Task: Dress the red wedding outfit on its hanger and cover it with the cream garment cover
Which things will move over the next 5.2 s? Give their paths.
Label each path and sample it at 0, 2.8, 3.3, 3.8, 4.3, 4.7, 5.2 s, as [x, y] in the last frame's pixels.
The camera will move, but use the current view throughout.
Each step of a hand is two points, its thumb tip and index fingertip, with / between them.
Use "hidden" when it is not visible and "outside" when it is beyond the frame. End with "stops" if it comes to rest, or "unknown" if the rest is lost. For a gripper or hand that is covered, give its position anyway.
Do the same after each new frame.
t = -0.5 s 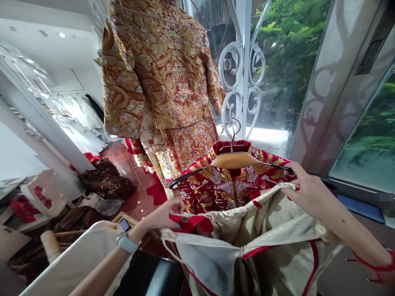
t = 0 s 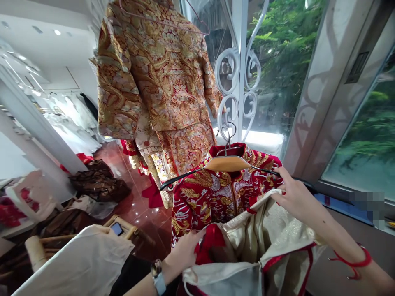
cream garment cover with red trim: [253, 255] [222, 238] [218, 233] [217, 224] [228, 226] [224, 227] [223, 221]
left hand: [192, 252]/[205, 233] [162, 167]/[152, 177] [149, 171]/[147, 174] [177, 158]/[167, 164] [185, 170]/[182, 166] [187, 174]/[184, 173] [187, 173]/[187, 172]
right hand: [274, 193]/[269, 176] [269, 193]/[270, 181] [262, 195]/[267, 181] [259, 191]/[266, 177] [260, 184]/[260, 171] [274, 185]/[275, 162] [294, 180]/[293, 150]

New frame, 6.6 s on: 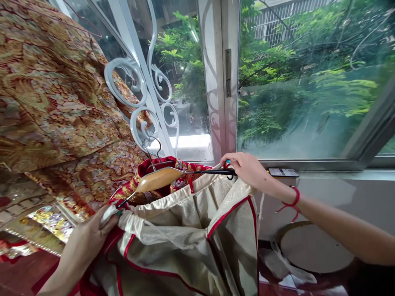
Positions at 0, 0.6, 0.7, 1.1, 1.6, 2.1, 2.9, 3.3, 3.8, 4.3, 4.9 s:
cream garment cover with red trim: [182, 247] [180, 238] [177, 240] [180, 238] [195, 222] [197, 228] [185, 245] [177, 259] [178, 246] [193, 244] [194, 253]
wooden hanger with black arms: [159, 179] [162, 175] [161, 179] [160, 181] [162, 177] [166, 177] [163, 177] [163, 180] stops
left hand: [114, 214]/[114, 210] [119, 195]/[117, 210] [128, 192]/[134, 189] [148, 188]/[147, 187] [153, 182]/[152, 181] [160, 182]/[157, 184] [150, 191]/[149, 185] [149, 194]/[146, 188] [155, 267]/[152, 261] [185, 279]/[189, 277] [200, 278]/[202, 268]
right hand: [233, 163]/[222, 169] [226, 161]/[217, 167] [224, 163]/[215, 168] [219, 160]/[212, 158] [224, 157]/[220, 150] [213, 135]/[206, 127] [223, 166]/[216, 160] [230, 185]/[230, 168] [221, 241]/[220, 227] [196, 240]/[196, 232] [204, 266]/[208, 265]

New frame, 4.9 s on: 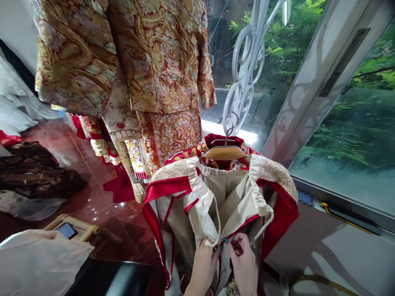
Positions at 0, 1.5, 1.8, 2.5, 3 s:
cream garment cover with red trim: [219, 226] [227, 222] stops
left hand: [218, 247]/[220, 241] [221, 247]/[221, 246] [184, 264]/[191, 274] [218, 238]/[225, 237] [217, 226]/[224, 227]
right hand: [227, 241]/[229, 242] [221, 238]/[222, 248] [220, 236]/[221, 245] [221, 227]/[225, 243] [224, 196]/[227, 213]

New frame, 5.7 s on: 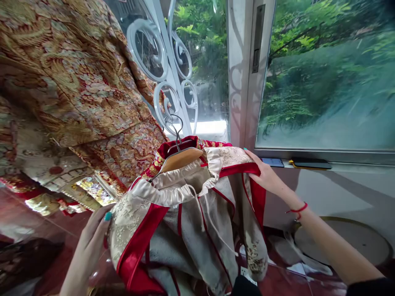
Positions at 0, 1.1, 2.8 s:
cream garment cover with red trim: [194, 222] [198, 224] [202, 237]
right hand: [250, 173]/[245, 151] [208, 199]/[205, 199] [218, 157]/[228, 142]

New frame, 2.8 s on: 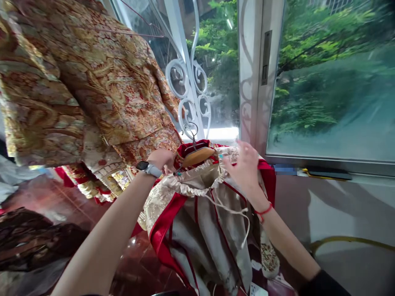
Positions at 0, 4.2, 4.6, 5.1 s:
cream garment cover with red trim: [210, 222] [210, 229] [207, 230] [203, 221]
left hand: [176, 176]/[172, 170] outside [200, 220]/[204, 219] [193, 226]/[198, 235]
right hand: [225, 157]/[235, 145] [179, 190]/[187, 194] [180, 190]/[187, 195] [227, 193]/[229, 186]

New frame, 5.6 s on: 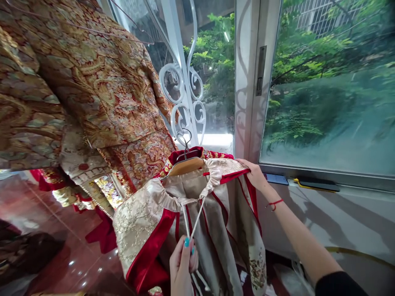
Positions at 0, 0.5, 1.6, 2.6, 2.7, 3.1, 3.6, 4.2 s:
cream garment cover with red trim: [194, 230] [194, 231] [203, 237] [190, 243] [191, 242] [197, 227] [194, 244] [199, 241]
left hand: [188, 240]/[190, 255] [195, 234]/[196, 242] [126, 216]/[128, 214] [99, 241]/[94, 240] [100, 252]/[96, 251] [204, 244]/[213, 253] [191, 267]/[200, 285] [189, 266]/[192, 285]
right hand: [248, 172]/[235, 161] [248, 175]/[236, 168] [182, 209]/[192, 215] unknown

